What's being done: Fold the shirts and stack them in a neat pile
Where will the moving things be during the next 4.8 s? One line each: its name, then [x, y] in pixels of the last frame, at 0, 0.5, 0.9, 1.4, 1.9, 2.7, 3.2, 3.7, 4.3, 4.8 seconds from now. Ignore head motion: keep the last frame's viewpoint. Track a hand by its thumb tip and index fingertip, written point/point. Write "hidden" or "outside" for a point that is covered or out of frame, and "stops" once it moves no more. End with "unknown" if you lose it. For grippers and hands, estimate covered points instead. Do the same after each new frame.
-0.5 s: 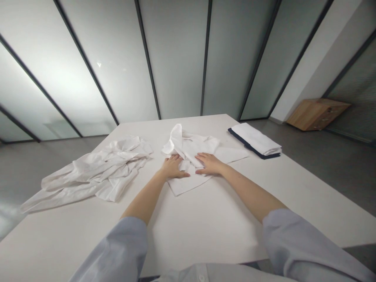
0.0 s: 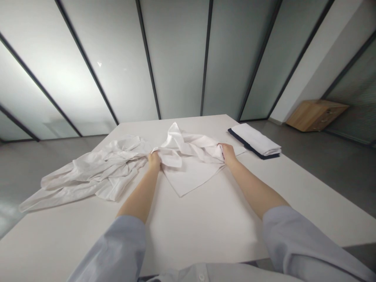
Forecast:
white long-sleeved shirt: [192, 155] [189, 155] [189, 153] [187, 154] [184, 156] [184, 157] [185, 157] [190, 156] [189, 160] [187, 161]
left hand: [157, 152]/[160, 152] [160, 151]/[157, 145] [173, 157]/[171, 145] [164, 152]/[167, 151] unknown
right hand: [218, 145]/[216, 148] [211, 148]/[213, 139] [201, 158]/[201, 158] [198, 154]/[194, 149] [209, 154]/[211, 147] [187, 150]/[186, 149] [188, 146]/[186, 148] unknown

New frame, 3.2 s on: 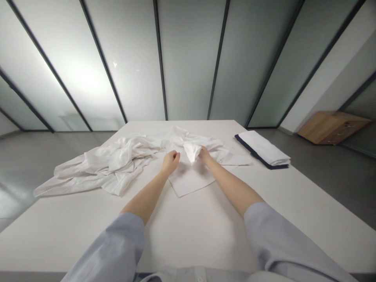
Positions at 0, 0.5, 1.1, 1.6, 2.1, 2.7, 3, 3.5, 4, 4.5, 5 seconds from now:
white long-sleeved shirt: [189, 159] [194, 158] [193, 162] [191, 163] [193, 171] [194, 172] [197, 170] [196, 176] stops
left hand: [182, 154]/[182, 157] [189, 170]/[186, 160] [179, 171]/[177, 161] [182, 165]/[177, 156] [180, 180]/[180, 167] [182, 163]/[179, 155] [178, 162]/[172, 155] [181, 163]/[173, 156] [183, 165]/[178, 156] [183, 167]/[177, 157] [183, 161]/[176, 155]

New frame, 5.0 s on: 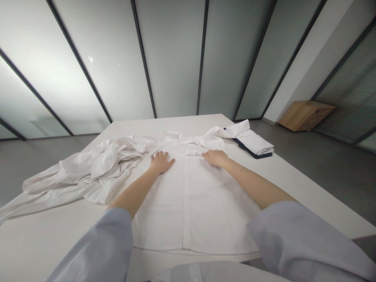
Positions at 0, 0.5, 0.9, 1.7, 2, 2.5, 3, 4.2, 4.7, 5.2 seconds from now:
white long-sleeved shirt: [187, 175] [187, 172] [189, 174] [193, 179] [192, 183] [190, 183] [190, 181] [190, 179] [190, 177] [189, 174]
left hand: [173, 159]/[166, 154] [174, 159]/[164, 152] [174, 160]/[164, 153] [170, 159]/[169, 151] [171, 160]/[166, 156] [176, 151]/[177, 146] [178, 139]/[172, 134] [179, 159]/[173, 153] [176, 159]/[172, 150] [172, 152]/[169, 149]
right hand: [202, 155]/[206, 158] [199, 148]/[201, 144] [207, 154]/[213, 145] [213, 154]/[215, 147] [210, 158]/[212, 155] [195, 148]/[194, 145] [194, 136]/[194, 132] [210, 139]/[215, 134] [187, 166]/[188, 167] [195, 155]/[195, 150]

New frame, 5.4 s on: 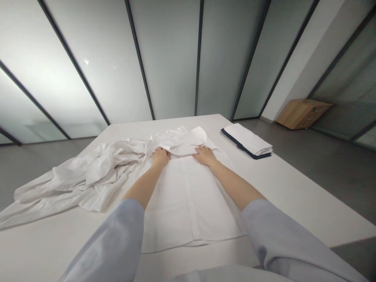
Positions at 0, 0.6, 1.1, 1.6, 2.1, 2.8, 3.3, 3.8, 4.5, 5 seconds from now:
left hand: [168, 153]/[166, 152] [169, 163]/[167, 157] [167, 163]/[166, 159] [167, 163]/[166, 160] [164, 160]/[164, 160] [168, 151]/[168, 150] [146, 161]/[144, 156] [148, 160]/[135, 152] [158, 186]/[152, 191] [160, 183]/[163, 173]
right hand: [193, 155]/[195, 150] [197, 158]/[195, 153] [200, 165]/[198, 160] [201, 165]/[198, 161] [200, 165]/[198, 162] [200, 164]/[198, 162] [201, 164]/[198, 162] [201, 165]/[198, 152] [214, 145]/[212, 148] [203, 152]/[201, 152]

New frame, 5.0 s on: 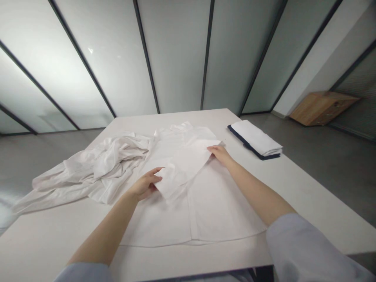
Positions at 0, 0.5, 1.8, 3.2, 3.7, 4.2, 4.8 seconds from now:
left hand: [163, 180]/[166, 169] [159, 169]/[158, 165] [160, 182]/[156, 179] [168, 168]/[168, 160] stops
right hand: [207, 149]/[205, 149] [216, 149]/[215, 145] [212, 157]/[211, 150] stops

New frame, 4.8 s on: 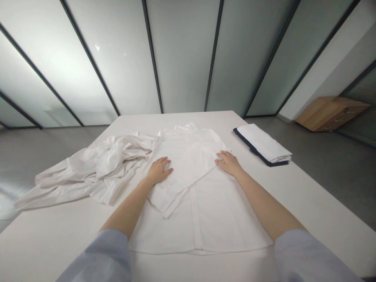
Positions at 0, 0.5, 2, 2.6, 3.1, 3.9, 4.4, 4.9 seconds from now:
left hand: [171, 169]/[171, 162] [171, 169]/[170, 162] [168, 166]/[168, 161] [138, 150]/[125, 142] [123, 140]/[119, 135] [175, 163]/[177, 160] [171, 159]/[172, 161] [169, 159]/[167, 151]
right hand: [216, 161]/[216, 155] [216, 160]/[216, 155] [217, 160]/[216, 155] [217, 160]/[216, 155] [216, 160]/[215, 155] [219, 154]/[217, 155] [210, 158]/[205, 156] [235, 157]/[232, 157]

